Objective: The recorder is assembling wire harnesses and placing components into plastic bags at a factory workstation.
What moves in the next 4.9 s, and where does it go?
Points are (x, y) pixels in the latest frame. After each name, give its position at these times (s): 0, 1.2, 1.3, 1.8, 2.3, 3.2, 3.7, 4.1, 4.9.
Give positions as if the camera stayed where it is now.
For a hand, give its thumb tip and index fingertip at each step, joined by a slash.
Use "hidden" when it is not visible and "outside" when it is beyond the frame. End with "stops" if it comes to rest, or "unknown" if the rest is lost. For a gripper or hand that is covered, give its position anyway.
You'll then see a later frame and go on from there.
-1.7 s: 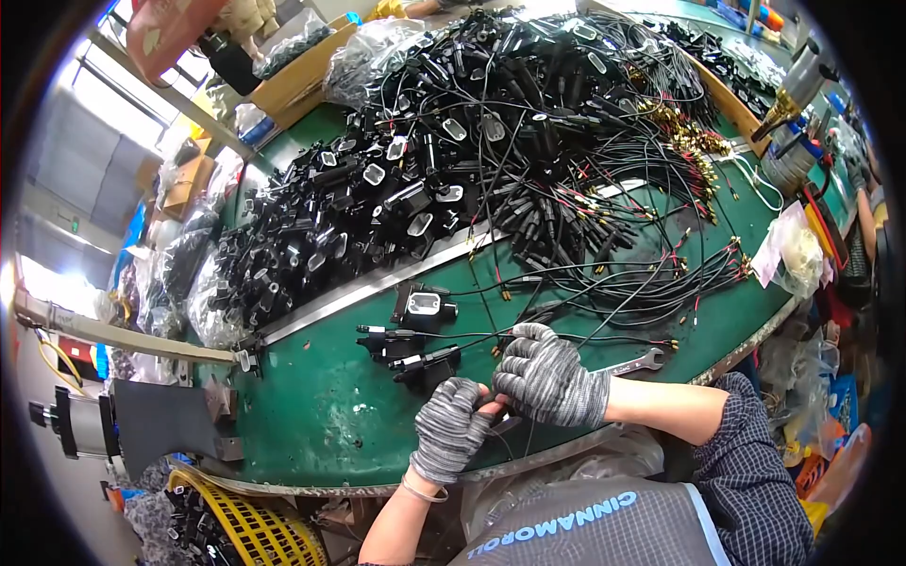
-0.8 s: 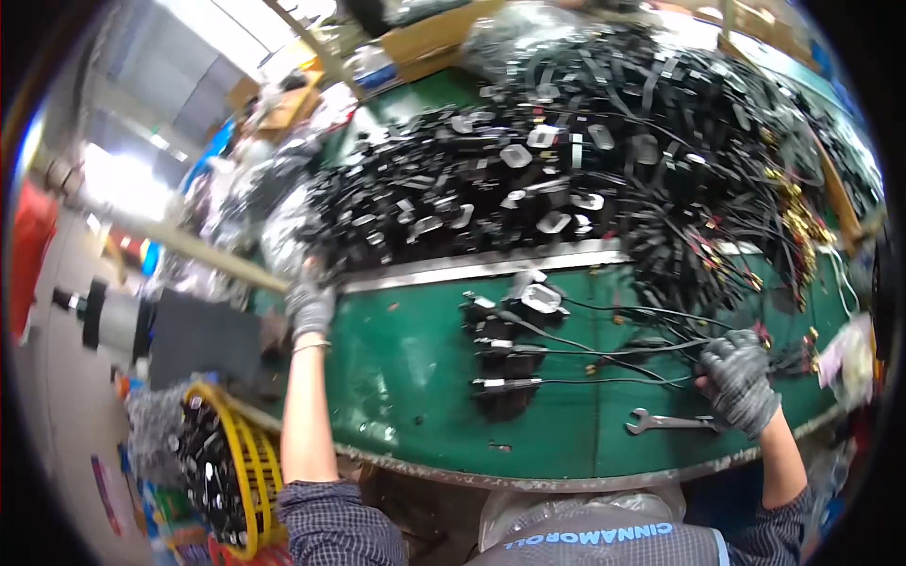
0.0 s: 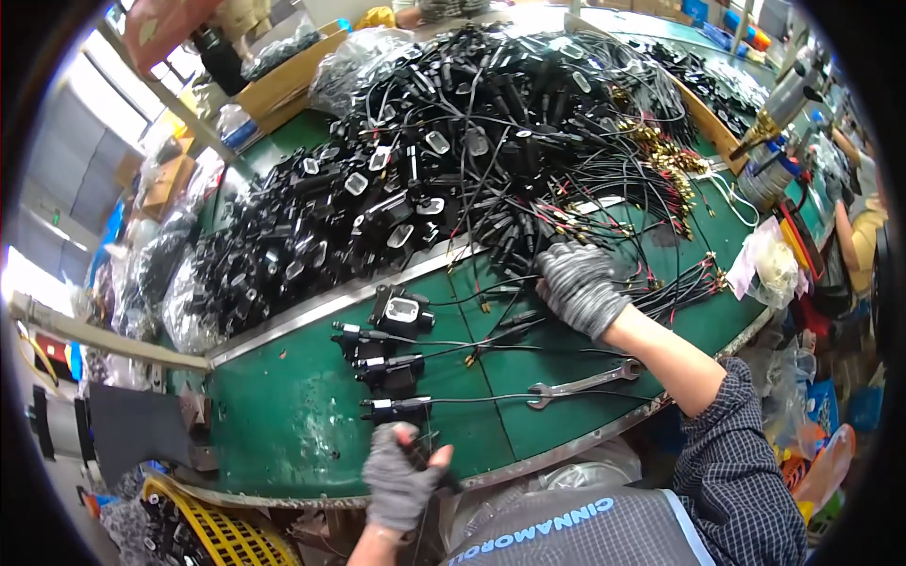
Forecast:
black plastic housing: (420, 451) (486, 421) (489, 419) (482, 417) (486, 424) (491, 433) (488, 453) (409, 426) (406, 428)
black cable with connector: (545, 280) (520, 396) (518, 395) (500, 407) (487, 411) (501, 412) (498, 425) (493, 381) (493, 381)
left hand: (440, 451)/(406, 439) (487, 422)/(470, 410) (491, 423)/(474, 410) (496, 420)/(481, 406) (490, 415)/(483, 403) (489, 420)/(483, 411) (482, 432)/(475, 424) (399, 412)/(384, 403) (433, 311)/(423, 281)
right hand: (549, 278)/(554, 266) (549, 372)/(553, 358) (540, 390)/(546, 375) (534, 410)/(529, 394) (508, 412)/(500, 395) (500, 418)/(493, 399) (492, 430)/(486, 412) (539, 273)/(538, 260) (568, 280)/(559, 273)

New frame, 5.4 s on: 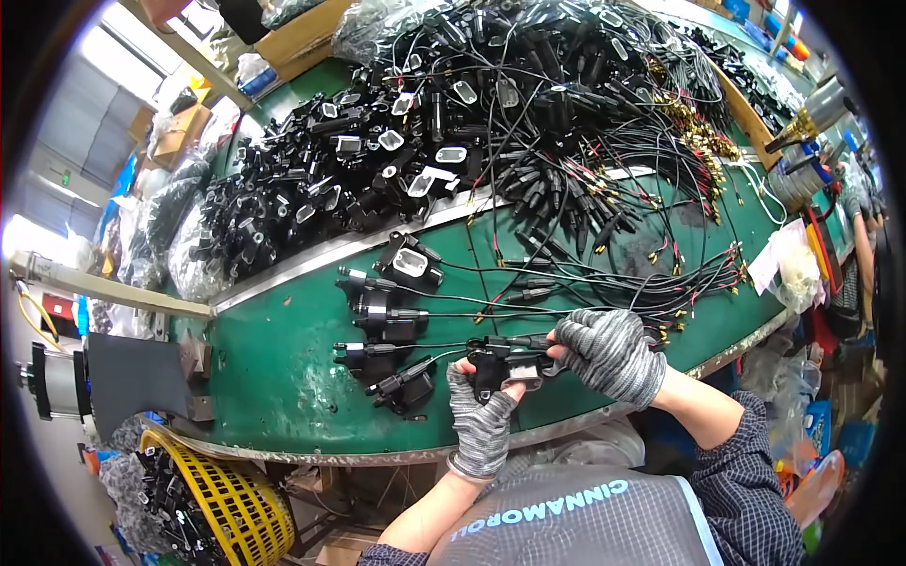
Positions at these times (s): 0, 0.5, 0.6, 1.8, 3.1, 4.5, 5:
black plastic housing: (503, 369) (524, 378) (527, 376) (505, 382) (516, 406) (413, 390) (413, 390)
black cable with connector: (549, 341) (566, 355) (571, 348) (528, 371) (532, 387) (540, 364) (540, 364)
left hand: (520, 383)/(478, 365) (538, 393)/(489, 347) (531, 393)/(497, 349) (509, 382)/(502, 364) (511, 390)/(505, 376) (385, 213)/(373, 188) (494, 343)/(502, 322)
right hand: (554, 352)/(560, 339) (561, 364)/(568, 349) (562, 364)/(568, 348) (525, 384)/(519, 357) (525, 387)/(521, 366) (555, 287)/(553, 275) (548, 288)/(546, 277)

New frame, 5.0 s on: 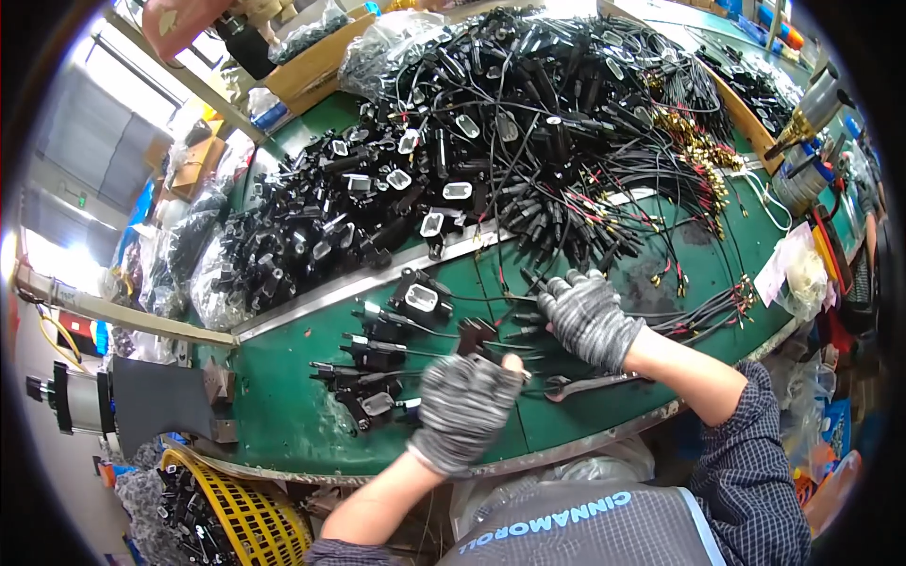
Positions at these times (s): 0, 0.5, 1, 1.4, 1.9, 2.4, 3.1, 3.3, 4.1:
black plastic housing: (478, 344) (525, 388) (523, 416) (513, 425) (516, 411) (513, 420) (522, 429) (526, 429) (529, 436)
black cable with connector: (544, 290) (579, 267) (567, 385) (541, 409) (532, 403) (523, 409) (528, 415) (530, 415) (530, 423)
left hand: (497, 371)/(504, 351) (523, 367)/(508, 333) (500, 402)/(498, 392) (506, 425)/(495, 410) (512, 414)/(504, 398) (513, 415)/(503, 403) (527, 422)/(511, 401) (534, 424)/(512, 395) (529, 424)/(519, 412)
right hand: (550, 314)/(549, 303) (592, 267)/(587, 269) (575, 384)/(580, 374) (546, 412)/(547, 398) (532, 412)/(535, 387) (526, 413)/(524, 394) (537, 421)/(541, 402) (539, 422)/(543, 402) (544, 427)/(545, 409)

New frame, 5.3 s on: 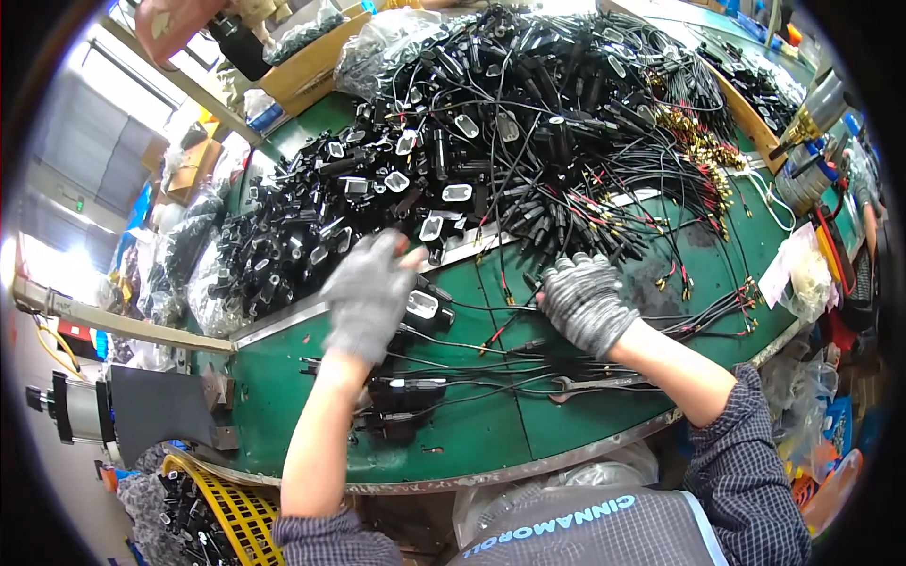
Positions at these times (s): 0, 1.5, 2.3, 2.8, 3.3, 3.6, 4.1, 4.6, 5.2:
black plastic housing: hidden (496, 425) (513, 435) (518, 436) (523, 442) (428, 455) (395, 450) stops
black plastic housing: hidden hidden hidden hidden hidden hidden hidden (348, 229) (520, 427)
black cable with connector: (544, 291) (539, 406) (528, 412) (531, 416) (534, 417) (542, 387) (447, 430) stops
black cable with connector: hidden hidden hidden hidden hidden hidden (551, 295) (664, 200) (577, 360)
left hand: (411, 263)/(391, 256) (517, 426)/(488, 412) (513, 426)/(504, 410) (519, 425)/(507, 411) (521, 428)/(510, 414) (423, 446)/(414, 439) (362, 387)/(345, 375) (377, 246)/(366, 230) (525, 453)/(520, 421)
right hand: (543, 299)/(551, 285) (546, 415)/(547, 399) (532, 423)/(526, 402) (538, 422)/(529, 401) (544, 428)/(533, 402) (633, 358)/(632, 346) (553, 317)/(553, 304) (668, 215)/(656, 208) (596, 367)/(603, 343)

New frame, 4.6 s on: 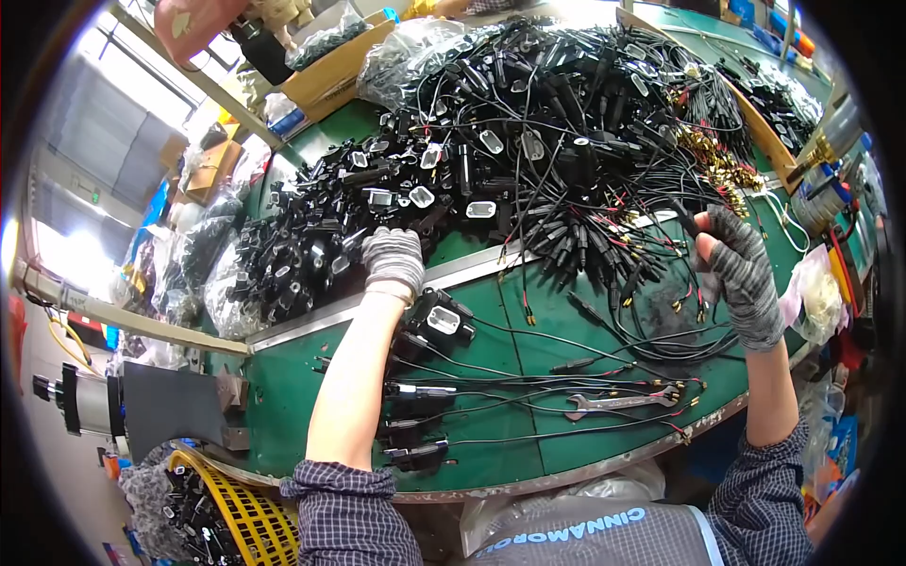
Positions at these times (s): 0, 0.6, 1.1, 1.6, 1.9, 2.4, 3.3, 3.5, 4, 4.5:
black plastic housing: (385, 235) (544, 441) (517, 428) (535, 441) (547, 448) (543, 453) (539, 458) (541, 457) (468, 429) (468, 429)
black cable with connector: (692, 229) (608, 383) (562, 417) (563, 429) (560, 437) (552, 440) (549, 447) (556, 442) (548, 406) (548, 406)
black cable with connector: hidden hidden hidden hidden hidden hidden hidden hidden (615, 323) (696, 232)
left hand: (413, 255)/(403, 237) (545, 464)/(542, 432) (513, 442)/(501, 420) (530, 450)/(524, 426) (541, 446)/(539, 427) (540, 444)/(533, 434) (539, 450)/(533, 439) (534, 449)/(527, 441) (475, 392)/(458, 380) (454, 244)/(428, 230)
right hand: (696, 244)/(685, 237) (621, 385)/(629, 362) (572, 420)/(577, 405) (575, 437)/(577, 418) (571, 445)/(568, 427) (562, 446)/(557, 426) (558, 450)/(553, 436) (574, 446)/(565, 430) (617, 329)/(621, 312) (699, 234)/(690, 229)

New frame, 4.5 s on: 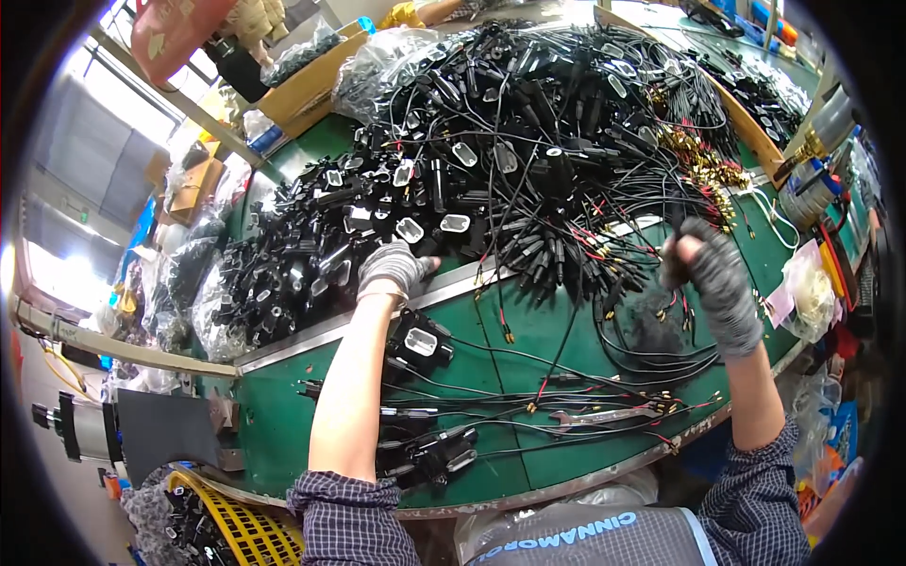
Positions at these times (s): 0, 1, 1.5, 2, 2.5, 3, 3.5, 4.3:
black plastic housing: (413, 255) (531, 477) (545, 472) (548, 477) (548, 475) (545, 477) (550, 476) (460, 388)
black cable with connector: (675, 241) (566, 456) (559, 458) (558, 457) (557, 456) (557, 457) (562, 456) (569, 392)
left hand: (425, 263)/(398, 249) (532, 481)/(526, 462) (545, 468)/(539, 449) (548, 466)/(540, 448) (547, 464)/(540, 449) (551, 464)/(543, 450) (561, 470)/(551, 450) (434, 319)/(426, 306)
right hand: (679, 243)/(668, 237) (576, 467)/(569, 448) (568, 471)/(561, 449) (565, 465)/(561, 443) (564, 465)/(560, 443) (560, 467)/(560, 444) (569, 466)/(565, 445) (653, 328)/(658, 307)

